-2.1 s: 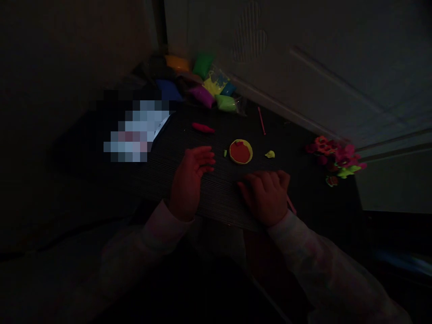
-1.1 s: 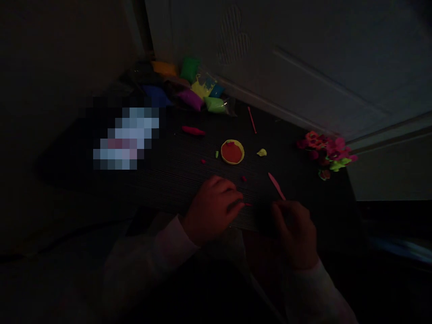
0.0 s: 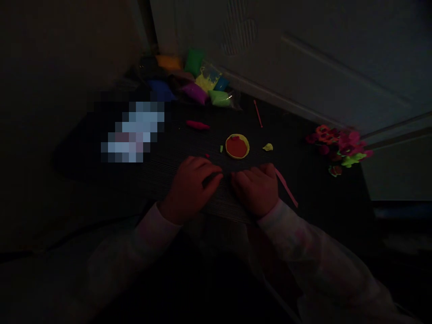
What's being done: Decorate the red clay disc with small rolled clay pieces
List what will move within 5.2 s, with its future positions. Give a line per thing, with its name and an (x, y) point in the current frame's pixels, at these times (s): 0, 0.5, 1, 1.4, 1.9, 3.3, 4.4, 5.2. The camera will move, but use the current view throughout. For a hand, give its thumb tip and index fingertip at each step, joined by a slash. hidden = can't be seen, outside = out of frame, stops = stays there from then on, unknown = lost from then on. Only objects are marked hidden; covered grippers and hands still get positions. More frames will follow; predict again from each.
left hand: (222, 177)/(222, 172) (216, 172)/(217, 167) (214, 170)/(214, 167) (212, 168)/(212, 164) (210, 168)/(211, 165) (241, 199)/(242, 199) (213, 173)/(216, 169) (213, 172)/(216, 168)
right hand: (234, 176)/(238, 183) (229, 181)/(231, 185) (231, 180)/(232, 185) (231, 179)/(233, 185) (229, 180)/(234, 187) (260, 221)/(257, 217) (226, 183)/(228, 188) (225, 178)/(226, 185)

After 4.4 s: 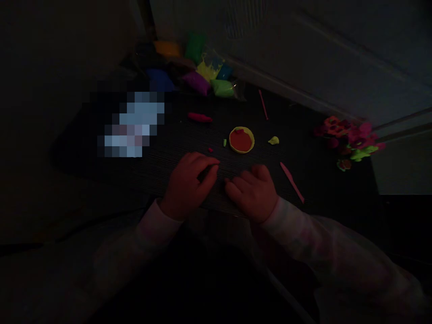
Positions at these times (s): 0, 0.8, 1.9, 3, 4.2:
left hand: (216, 167)/(219, 163) (216, 167)/(219, 162) (211, 165)/(215, 158) (239, 192)/(240, 191) (238, 191)/(239, 186)
right hand: (230, 178)/(232, 183) (229, 173)/(229, 179) (223, 176)/(224, 182) (275, 213)/(271, 205) (248, 204)/(249, 187)

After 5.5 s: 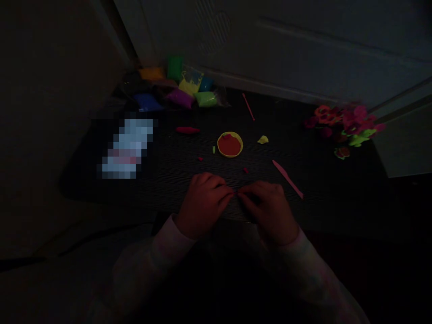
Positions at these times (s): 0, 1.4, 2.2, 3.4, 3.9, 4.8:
right hand: (240, 196)/(238, 194) (248, 201)/(242, 190) (237, 208)/(232, 191) (239, 206)/(233, 186) (239, 204)/(234, 187) (241, 202)/(240, 185)

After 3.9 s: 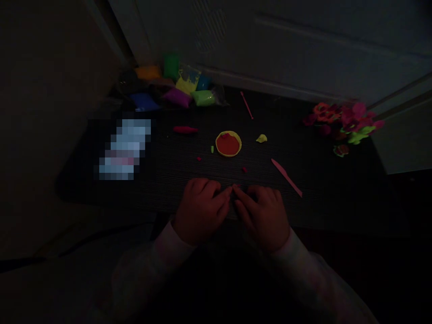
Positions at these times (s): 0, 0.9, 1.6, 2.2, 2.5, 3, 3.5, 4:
pink plastic clay knife: (287, 177) (287, 177) (283, 172) (296, 177) (249, 188) (244, 189) (261, 205) (255, 193)
left hand: (228, 201)/(232, 190) (229, 201)/(233, 190) (227, 195)/(228, 187) (229, 191)/(232, 187) (219, 187)/(228, 181) (228, 189)/(228, 185) (230, 193)/(230, 200) (223, 191)/(225, 188)
right hand: (238, 203)/(233, 187) (240, 201)/(239, 184) (272, 185)/(274, 174) (296, 178)/(290, 177) (252, 187)/(248, 187) (246, 186)/(243, 189) (266, 199)/(261, 211) (256, 194)/(261, 202)

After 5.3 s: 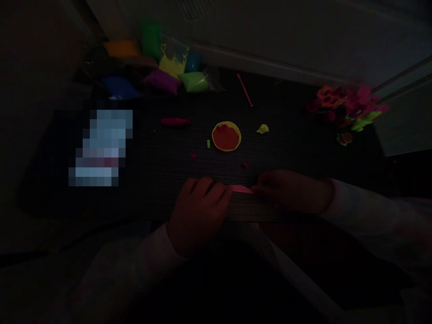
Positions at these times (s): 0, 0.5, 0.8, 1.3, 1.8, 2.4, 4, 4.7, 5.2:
pink plastic clay knife: (250, 190) (252, 189) (268, 184) (249, 185) (245, 187) (260, 178) hidden (291, 166) (291, 166)
thin rolled red clay strip: (233, 188) (233, 188) (233, 188) (233, 188) (233, 188) (233, 188) (236, 185) (235, 178) (231, 180)
left hand: (226, 201)/(231, 190) (221, 199)/(230, 185) (205, 185)/(212, 178) (217, 194)/(226, 182) (224, 198)/(230, 186) (232, 193)/(227, 173) (232, 193)/(234, 185) (220, 195)/(233, 182) (226, 195)/(233, 182)
right hand: (250, 190)/(262, 199) (254, 187)/(262, 197) (279, 190)/(268, 189) (253, 182)/(255, 189) (249, 186)/(253, 189) (267, 185)/(257, 181) unknown

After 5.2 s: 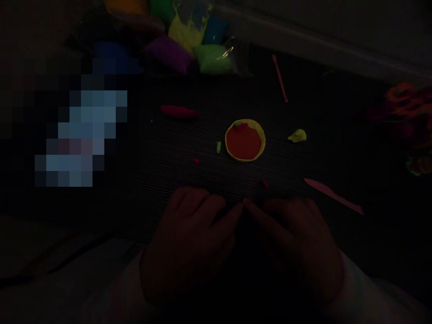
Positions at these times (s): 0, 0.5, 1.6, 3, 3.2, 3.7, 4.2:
left hand: (232, 224)/(245, 205) (232, 231)/(241, 212) (230, 228)/(241, 210) (233, 227)/(245, 208) (234, 228)/(243, 209) (234, 229)/(245, 208) (235, 232)/(242, 214)
right hand: (261, 223)/(244, 204) (259, 225)/(240, 206) (258, 231)/(241, 218) (258, 222)/(244, 200) (257, 222)/(244, 200) (259, 223)/(244, 201) (258, 225)/(241, 205)

